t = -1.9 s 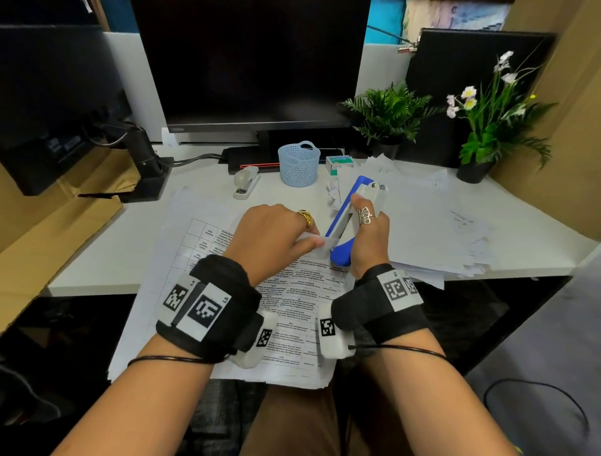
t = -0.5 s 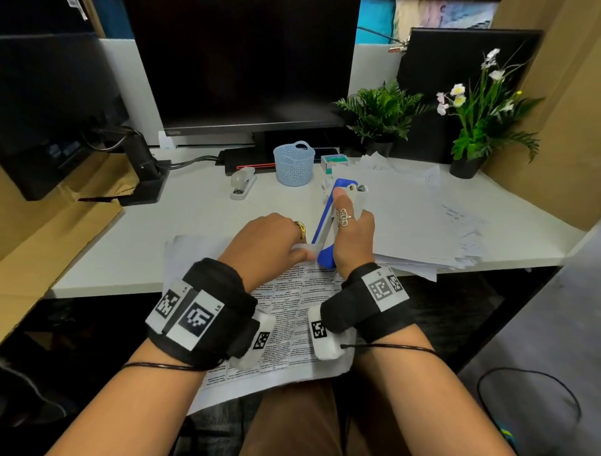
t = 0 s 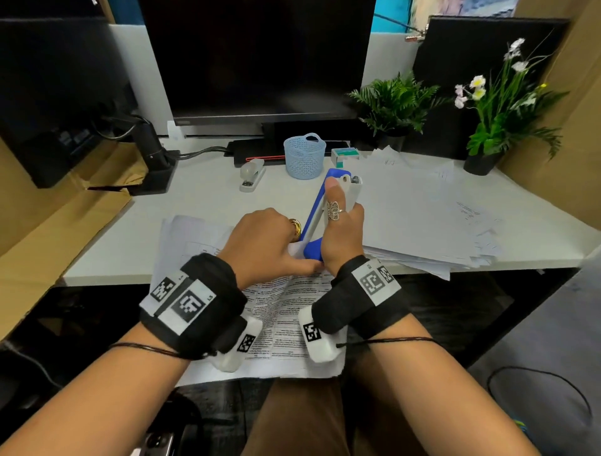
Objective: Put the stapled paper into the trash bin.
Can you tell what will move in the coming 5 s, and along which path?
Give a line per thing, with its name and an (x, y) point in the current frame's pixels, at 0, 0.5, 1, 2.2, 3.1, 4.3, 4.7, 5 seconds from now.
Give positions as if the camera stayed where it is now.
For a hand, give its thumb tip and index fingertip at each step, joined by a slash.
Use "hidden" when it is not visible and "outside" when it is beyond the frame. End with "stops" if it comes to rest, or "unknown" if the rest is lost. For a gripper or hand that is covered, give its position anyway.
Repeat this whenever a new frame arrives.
blue and white stapler: (329, 212) (310, 218) (306, 230) (312, 231) stops
printed paper set: (258, 301) (234, 314) (236, 300) (461, 286) (455, 397) hidden hidden hidden
blank white paper set: (411, 209) (411, 209) (411, 209) (411, 209) (411, 209) (415, 211) (427, 214) (357, 232)
left hand: (326, 259)/(281, 250) (275, 258)/(253, 248) (277, 266)/(251, 270) (446, 269)/(442, 269) (470, 252)/(456, 239) (465, 266)/(460, 262) (461, 267)/(469, 209) (437, 239)/(446, 199)
right hand: (321, 175)/(322, 187) (289, 203)/(300, 212) (285, 204)/(298, 202) (478, 305)/(479, 285) (493, 381)/(487, 383) (499, 244)/(481, 263) (512, 265)/(507, 247) (479, 247)/(467, 232)

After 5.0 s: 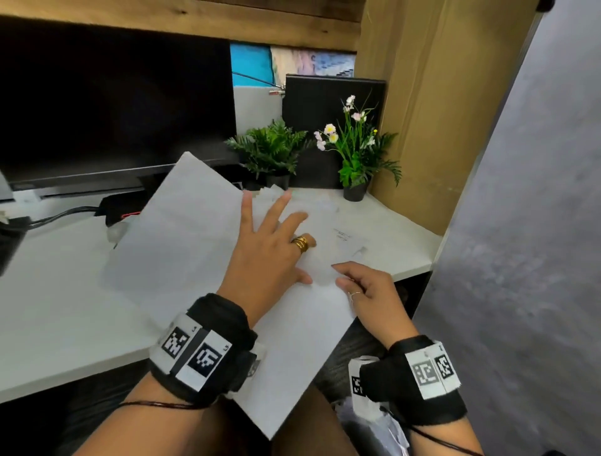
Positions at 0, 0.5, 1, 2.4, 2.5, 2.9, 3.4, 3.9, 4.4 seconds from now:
blue and white stapler: (193, 290) (193, 290) (185, 275) (341, 260) (340, 258) (324, 264) (307, 272) (314, 271) (307, 268)
blank white paper set: (230, 287) (104, 359) (90, 385) (249, 334) (251, 334) (251, 344) (246, 365) (254, 361) (249, 367)
left hand: (302, 281)/(303, 241) (179, 300)/(170, 292) (177, 301)/(172, 297) (241, 265)/(243, 268) (243, 263)/(247, 267) (276, 290)/(266, 282) (284, 314)/(247, 317) (280, 300)/(260, 300) (289, 307)/(263, 302)
right hand: (337, 281)/(324, 270) (208, 262)/(217, 269) (187, 278)/(202, 268) (338, 235)/(340, 242) (337, 235)/(341, 241) (313, 243)/(319, 245) (290, 256)/(295, 256) (308, 244)/(304, 251) (306, 244)/(304, 254)

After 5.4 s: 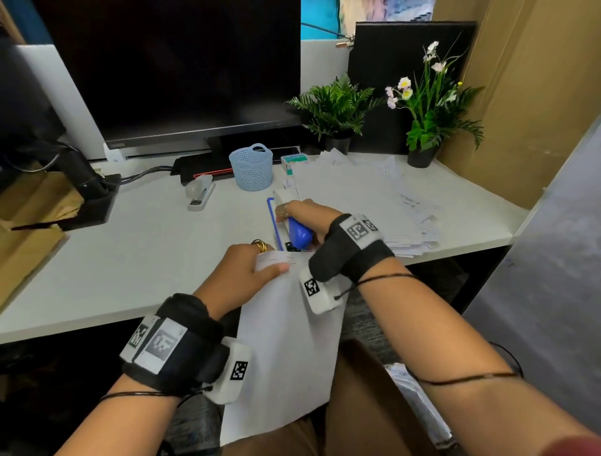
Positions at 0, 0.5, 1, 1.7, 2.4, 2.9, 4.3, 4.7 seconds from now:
blue and white stapler: (291, 226) (270, 238) (271, 240) stops
blank white paper set: (286, 343) (278, 342) (308, 289) (387, 268) (434, 367) (412, 374) hidden hidden
blank white paper set: (352, 197) (352, 197) (352, 197) (352, 197) (352, 197) (352, 197) (366, 223) (338, 193)
left hand: (289, 260)/(263, 272) (269, 255)/(249, 276) (305, 246)/(308, 239) (375, 271)/(371, 264) (400, 250)/(391, 242) (393, 239)/(388, 235) (406, 280)/(398, 254) (406, 219)/(420, 165)
right hand: (272, 214)/(285, 219) (256, 223)/(280, 220) (336, 257)/(327, 247) (424, 270)/(409, 262) (472, 345)/(465, 349) (444, 357)/(442, 363) (425, 250)/(424, 248) (446, 216)/(445, 206)

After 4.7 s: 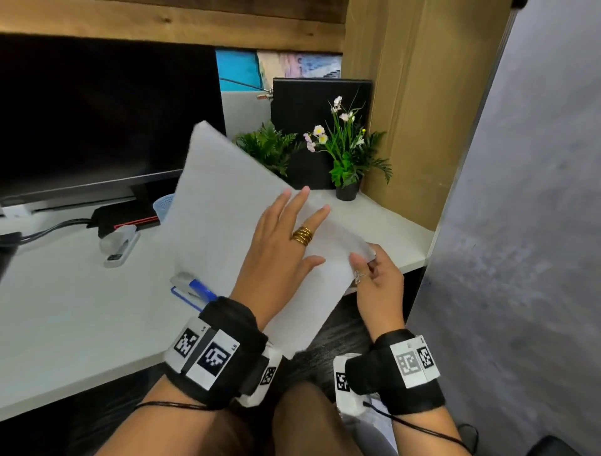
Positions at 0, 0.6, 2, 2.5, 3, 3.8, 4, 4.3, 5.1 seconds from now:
blue and white stapler: (195, 291) hidden (327, 267) (331, 268) (329, 273) (335, 276) (331, 280) (308, 277) (201, 285)
blank white paper set: (254, 240) (181, 366) (262, 334) (273, 342) (272, 350) (272, 355) (266, 360) (247, 370) (191, 400)
left hand: (318, 259)/(323, 210) (202, 294)/(189, 273) (276, 277)/(263, 264) (287, 279)/(279, 283) (307, 314)/(287, 298) (304, 307)/(274, 303) (300, 314)/(272, 311) (279, 318)/(253, 315) (202, 347)/(192, 339)
right hand: (354, 253)/(350, 245) (242, 257)/(235, 263) (321, 251)/(324, 242) (326, 239)/(325, 243) (324, 246)/(325, 252) (337, 241)/(329, 248) (333, 248)/(322, 251) (301, 244)/(290, 254) (194, 269)/(210, 270)

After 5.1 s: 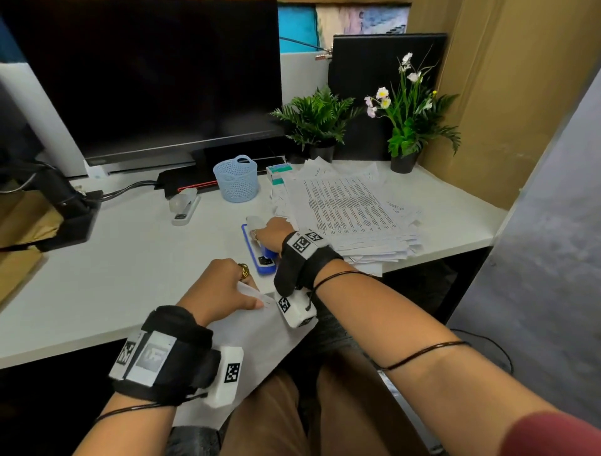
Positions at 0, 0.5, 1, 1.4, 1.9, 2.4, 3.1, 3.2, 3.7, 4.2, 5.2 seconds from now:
blank white paper set: (254, 348) (259, 329) (334, 302) (370, 294) (434, 364) (413, 386) hidden hidden hidden hidden hidden
printed paper set: (340, 204) (340, 204) (340, 204) (340, 204) (340, 204) (340, 204) (355, 216) (356, 216) (358, 212) (342, 213) (217, 339)
left hand: (265, 302)/(256, 294) (263, 287)/(254, 282) (339, 275)/(334, 271) (368, 269)/(362, 267) (395, 246)/(382, 237) (390, 254)/(378, 243) (392, 263)/(377, 249) (392, 269)/(380, 250) (374, 265)/(377, 245) (371, 254)/(402, 178) (245, 271)/(242, 276)
right hand: (254, 231)/(268, 234) (274, 227)/(272, 224) (369, 269)/(363, 266) (400, 268)/(392, 262) (478, 330)/(448, 325) (436, 364)/(432, 367) (428, 301)/(425, 294) (434, 276)/(426, 274) (421, 246)/(420, 259) (445, 229)/(442, 224) (252, 242)/(268, 242)

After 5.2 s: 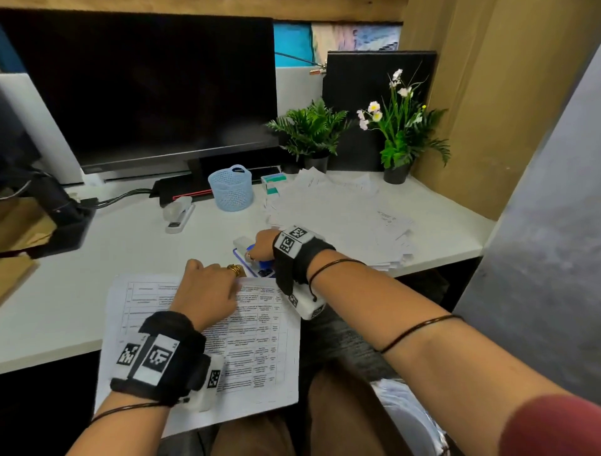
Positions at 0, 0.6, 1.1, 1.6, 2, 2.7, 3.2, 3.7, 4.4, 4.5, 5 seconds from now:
blue and white stapler: (254, 258) (304, 207) (345, 230) (354, 240) (361, 248) (388, 253) (390, 256) (411, 245) (436, 231) stops
printed paper set: (207, 348) (200, 320) (237, 309) (245, 311) (267, 308) (309, 334) (300, 312) (321, 308) (328, 311) (328, 308) (356, 277)
left hand: (236, 280)/(232, 285) (268, 258)/(255, 267) (308, 245)/(293, 255) (336, 267)/(314, 256) (353, 296)/(331, 279) (350, 272)/(334, 272) (373, 296)/(343, 289) (370, 282)/(359, 265) (368, 278)/(359, 267) (367, 276)/(359, 266) (378, 273)/(380, 271)
right hand: (244, 251)/(260, 250) (288, 219)/(287, 202) (342, 212)/(344, 210) (340, 216)/(343, 228) (345, 224)/(348, 236) (375, 228)/(368, 236) (380, 231)/(373, 236) (403, 221)/(408, 227) (426, 220)/(444, 217) (424, 214)/(436, 203) (418, 280)/(414, 270)

